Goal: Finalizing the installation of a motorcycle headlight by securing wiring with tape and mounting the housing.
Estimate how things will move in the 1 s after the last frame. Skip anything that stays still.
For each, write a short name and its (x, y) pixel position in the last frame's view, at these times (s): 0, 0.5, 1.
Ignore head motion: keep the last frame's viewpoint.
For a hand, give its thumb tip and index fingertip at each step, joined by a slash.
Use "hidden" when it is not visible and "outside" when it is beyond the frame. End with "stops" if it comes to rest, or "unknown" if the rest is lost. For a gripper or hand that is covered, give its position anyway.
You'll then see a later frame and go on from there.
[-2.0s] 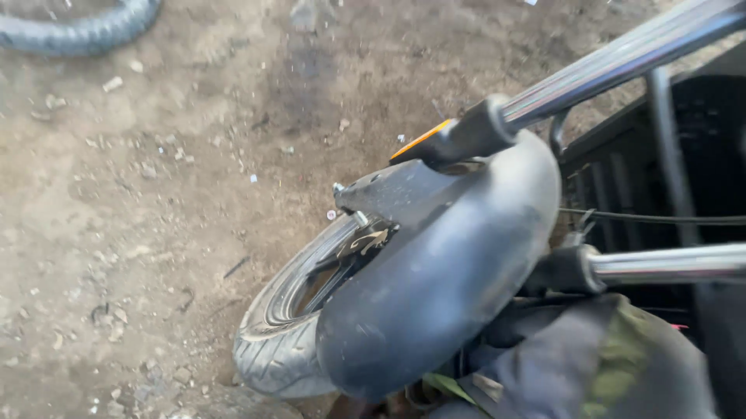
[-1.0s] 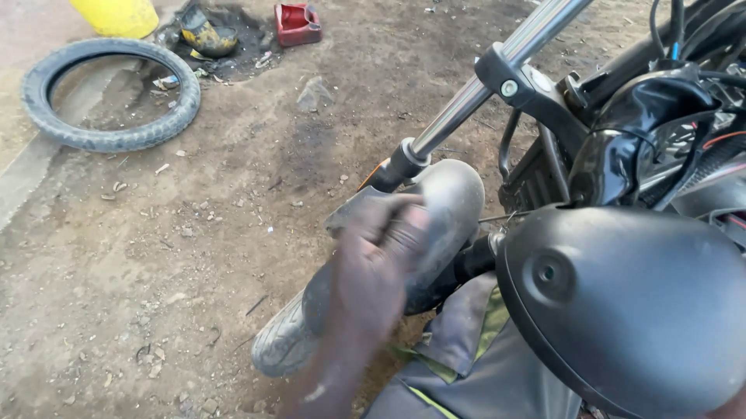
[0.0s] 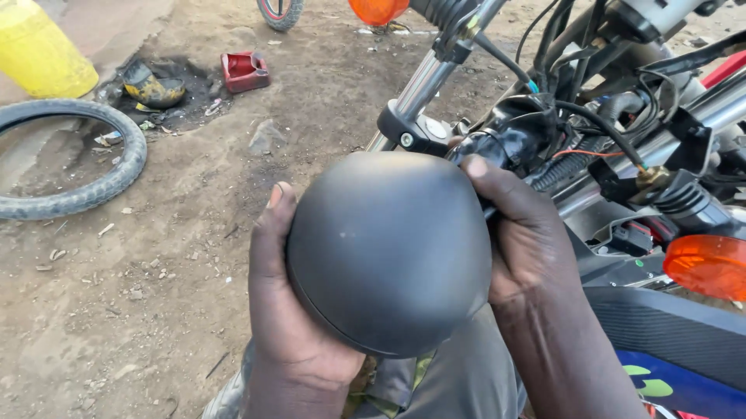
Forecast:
round black motorcycle headlight: (388, 253) (406, 198) (422, 213)
left hand: (276, 198)/(372, 173) (316, 110)/(390, 120) (333, 156)/(377, 150)
right hand: (473, 166)/(475, 166) (493, 129)/(491, 143) (528, 171)/(518, 147)

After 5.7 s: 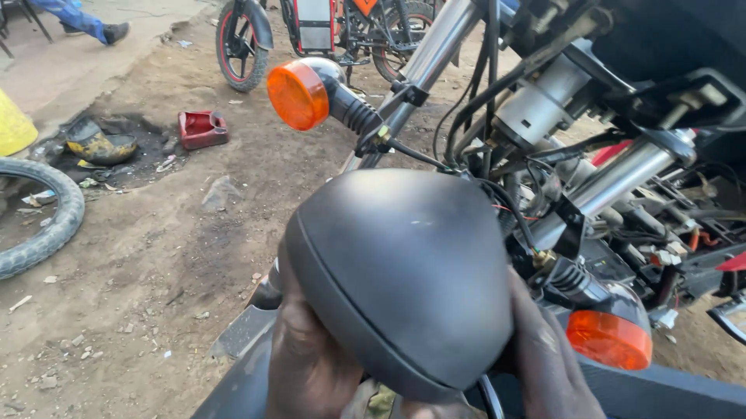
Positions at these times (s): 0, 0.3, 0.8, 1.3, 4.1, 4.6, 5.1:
round black motorcycle headlight: (400, 279) (403, 264) (443, 255) (442, 249) (318, 219) (278, 205) (465, 210)
right hand: (424, 355)/(505, 260) (411, 387)/(492, 261) (517, 404)/(592, 293) (477, 376)/(550, 233) unknown

